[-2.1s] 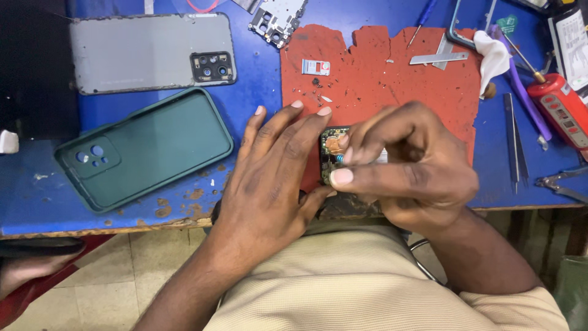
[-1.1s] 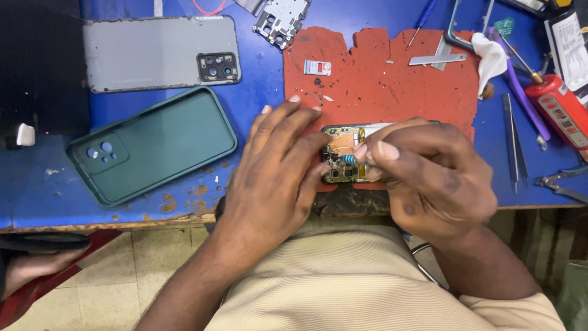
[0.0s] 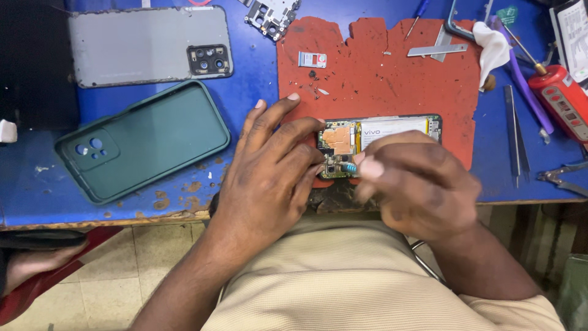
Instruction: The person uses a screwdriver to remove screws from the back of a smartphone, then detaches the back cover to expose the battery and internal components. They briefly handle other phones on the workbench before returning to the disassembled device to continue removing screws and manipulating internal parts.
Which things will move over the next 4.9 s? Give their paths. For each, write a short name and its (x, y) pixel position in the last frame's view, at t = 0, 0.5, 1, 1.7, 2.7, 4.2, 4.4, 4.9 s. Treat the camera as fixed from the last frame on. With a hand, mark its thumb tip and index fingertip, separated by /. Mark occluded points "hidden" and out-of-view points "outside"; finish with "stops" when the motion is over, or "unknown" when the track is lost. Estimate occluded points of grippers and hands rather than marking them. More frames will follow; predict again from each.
opened smartphone with exposed battery: (377, 141) (376, 143) (378, 140) (377, 139) (379, 143) (396, 150) (401, 159) (369, 179)
teal precision screwdriver: (353, 169) (362, 193) (374, 182) (379, 185) (360, 177) (481, 114) (477, 113) (481, 118)
left hand: (316, 170)/(316, 162) (316, 170)/(315, 162) (316, 170)/(313, 163) (315, 169)/(314, 162) (318, 170)/(316, 161) (339, 191)/(341, 122) (346, 198)/(343, 135) (306, 199)/(305, 100)
right hand: (365, 173)/(366, 162) (344, 211)/(333, 201) (347, 204)/(346, 198) (357, 190)/(347, 195) (363, 178)/(364, 185) (467, 121)/(486, 98) (445, 126)/(464, 101) (349, 238)/(374, 171)

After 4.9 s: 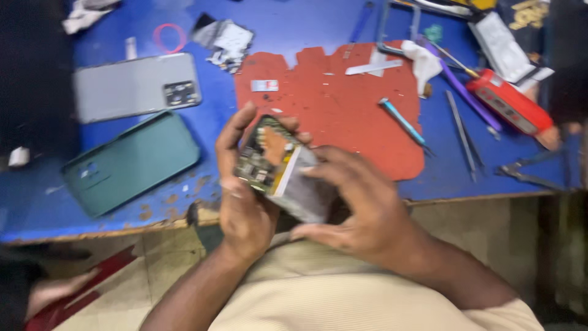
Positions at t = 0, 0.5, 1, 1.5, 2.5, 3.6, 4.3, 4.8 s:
opened smartphone with exposed battery: (286, 172) (279, 189) (277, 194) (276, 191) (281, 186) (283, 197) (279, 194) (279, 178)
long silver cutter blade: (374, 67) (374, 67) (360, 69) (345, 86) (301, 135) (305, 147) (331, 130) (336, 143)
left hand: (232, 191)/(245, 115) (217, 142)/(284, 118) (223, 144)/(294, 125) (219, 139)/(293, 122) (231, 147)/(294, 128) (233, 149)/(301, 139) (227, 158)/(295, 128) (307, 237)/(257, 115)
right hand: (302, 235)/(314, 171) (455, 136)/(473, 119) (380, 72)/(376, 64) (383, 93)/(371, 81) (317, 153)/(311, 129) (337, 158)/(328, 142) (353, 135)/(352, 124) (354, 172)/(345, 137)

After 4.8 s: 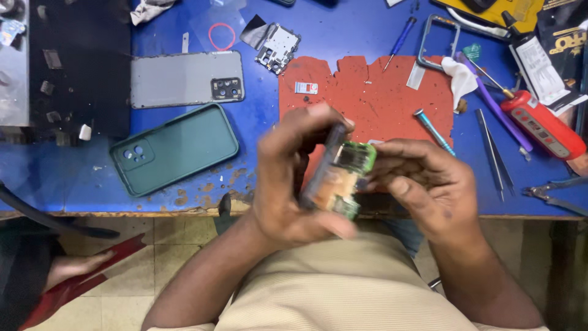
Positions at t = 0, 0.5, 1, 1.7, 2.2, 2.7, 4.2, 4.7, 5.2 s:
opened smartphone with exposed battery: (331, 175) (339, 177) (332, 169) (330, 141) (333, 186) (334, 189) (293, 158) (307, 136) (336, 123)
black charging cable: hidden hidden hidden hidden hidden hidden hidden (447, 260) (387, 195)
left hand: (352, 232)/(316, 115) (369, 242)/(337, 138) (345, 230)/(316, 129) (315, 188)/(320, 110) (325, 158)/(343, 125) (325, 156)/(344, 127) (241, 138)/(298, 112) (245, 118)/(306, 80) (267, 106)/(342, 72)
right hand: (390, 178)/(382, 145) (381, 181)/(367, 137) (373, 174)/(358, 131) (376, 162)/(389, 116) (355, 166)/(360, 152) (358, 158)/(360, 148) outside (454, 268)/(456, 244) (387, 209)/(400, 190)

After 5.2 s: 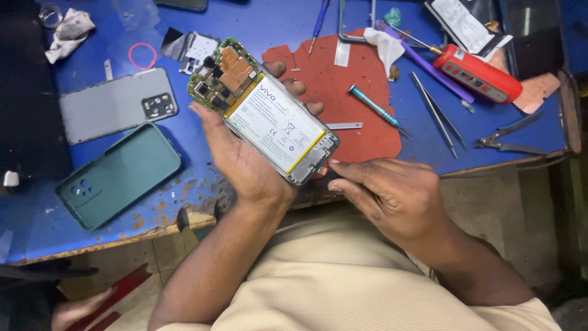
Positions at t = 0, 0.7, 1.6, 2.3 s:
opened smartphone with exposed battery: (264, 112) (267, 121) (243, 116) (301, 140)
black charging cable: (329, 172) (335, 177) (357, 189) (530, 181)
left hand: (186, 110)/(257, 61) (194, 132)/(265, 78) (168, 138)/(245, 75) (243, 161)/(235, 99)
right hand: (334, 186)/(339, 164) (340, 189)/(347, 165) (504, 178)/(500, 149) (344, 167)/(339, 140)

